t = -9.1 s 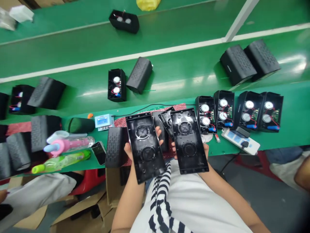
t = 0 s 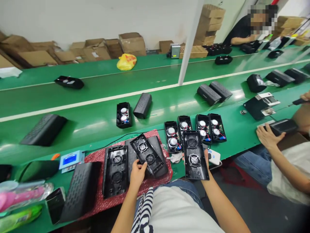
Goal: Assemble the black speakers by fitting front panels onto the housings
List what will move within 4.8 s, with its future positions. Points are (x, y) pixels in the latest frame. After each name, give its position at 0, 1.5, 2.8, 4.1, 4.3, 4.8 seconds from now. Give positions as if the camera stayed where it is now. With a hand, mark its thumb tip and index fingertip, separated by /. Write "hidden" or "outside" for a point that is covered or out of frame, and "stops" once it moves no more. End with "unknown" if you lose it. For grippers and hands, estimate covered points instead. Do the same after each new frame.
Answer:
black speaker front panel: (195, 155) (172, 134) stops
black speaker front panel: (148, 155) (134, 152) stops
left hand: (146, 162)/(140, 160) (131, 160)/(131, 159) stops
right hand: (205, 150)/(185, 153) (167, 137)/(180, 130) stops

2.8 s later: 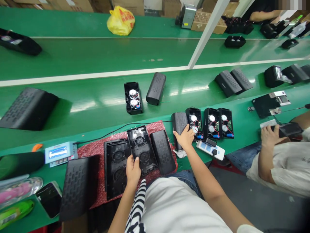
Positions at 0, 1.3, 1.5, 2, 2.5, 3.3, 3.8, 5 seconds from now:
black speaker front panel: (181, 128) (182, 129) (181, 128) (181, 127) (181, 128) (191, 123) (183, 127) (181, 129)
black speaker front panel: (142, 150) (142, 149) (142, 149) (142, 148) (142, 149) (231, 163) (198, 120) (194, 121)
left hand: (137, 157)/(136, 154) (138, 157)/(136, 154) (138, 157)/(136, 154) (138, 157)/(136, 154) (139, 157)/(136, 155) (206, 151)/(210, 145) (186, 132)/(173, 123) (186, 132)/(173, 124)
right hand: (175, 131)/(190, 125) (175, 131)/(190, 125) (175, 130)/(190, 124) (176, 131)/(189, 123) (177, 125)/(184, 116) (222, 154)/(202, 152) (194, 121)/(205, 112) (178, 107)/(184, 100)

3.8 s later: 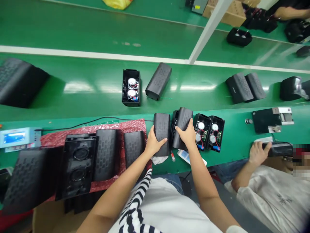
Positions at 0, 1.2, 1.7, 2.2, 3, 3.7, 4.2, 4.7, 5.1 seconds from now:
black speaker front panel: (77, 165) (77, 165) (77, 165) (77, 165) (84, 158) (173, 138) (175, 144) stops
black speaker front panel: (162, 133) (160, 135) (160, 139) (162, 135) (159, 139) stops
open black speaker housing with drivers: (131, 87) (131, 87) (135, 92) (204, 117) (207, 129) stops
closed black speaker: (32, 179) (32, 179) (32, 179) (32, 179) (32, 179) (32, 179) (32, 179) (32, 179) (43, 182)
closed black speaker: hidden hidden hidden hidden hidden (69, 158) (68, 164) (73, 166) (71, 168)
left hand: (165, 139)/(153, 126) (165, 140)/(153, 127) (162, 139)/(153, 129) (163, 140)/(154, 127) (76, 174)/(62, 168) (84, 168)/(72, 155) (80, 169)/(58, 154) (47, 177)/(51, 163) (34, 185)/(8, 172)
right hand: (177, 127)/(193, 119) (161, 110)/(170, 102) (124, 95)/(140, 81) (204, 134)/(221, 113) (138, 178)/(137, 165) (175, 144)/(174, 144) (121, 167)/(123, 160) (70, 172)/(87, 156) (69, 176)/(84, 166)

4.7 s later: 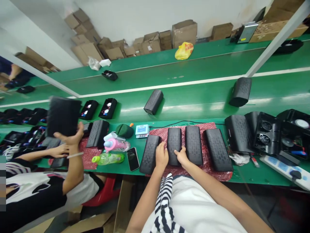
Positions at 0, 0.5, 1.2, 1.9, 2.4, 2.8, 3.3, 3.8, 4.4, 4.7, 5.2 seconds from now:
closed black speaker: (150, 154) (154, 156) (163, 161) stops
closed black speaker: (174, 146) (173, 148) (178, 158) stops
left hand: (165, 149)/(165, 141) (157, 153)/(144, 143) (163, 163)/(155, 153) stops
right hand: (174, 150)/(178, 143) (174, 152)/(178, 149) (180, 162)/(183, 152) (178, 161)/(181, 150) stops

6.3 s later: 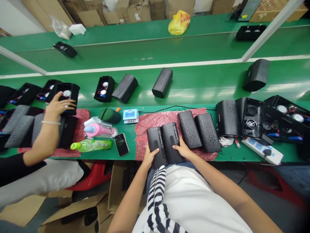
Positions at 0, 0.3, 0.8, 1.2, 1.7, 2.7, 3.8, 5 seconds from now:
left hand: (158, 149)/(151, 139) (157, 148)/(149, 142) (155, 142)/(151, 138) stops
right hand: (174, 146)/(175, 136) (172, 146)/(174, 137) (170, 138)/(172, 131) (170, 138)/(171, 132) (170, 138)/(171, 132) (170, 138)/(173, 131) (170, 138)/(172, 131) (171, 144)/(172, 132)

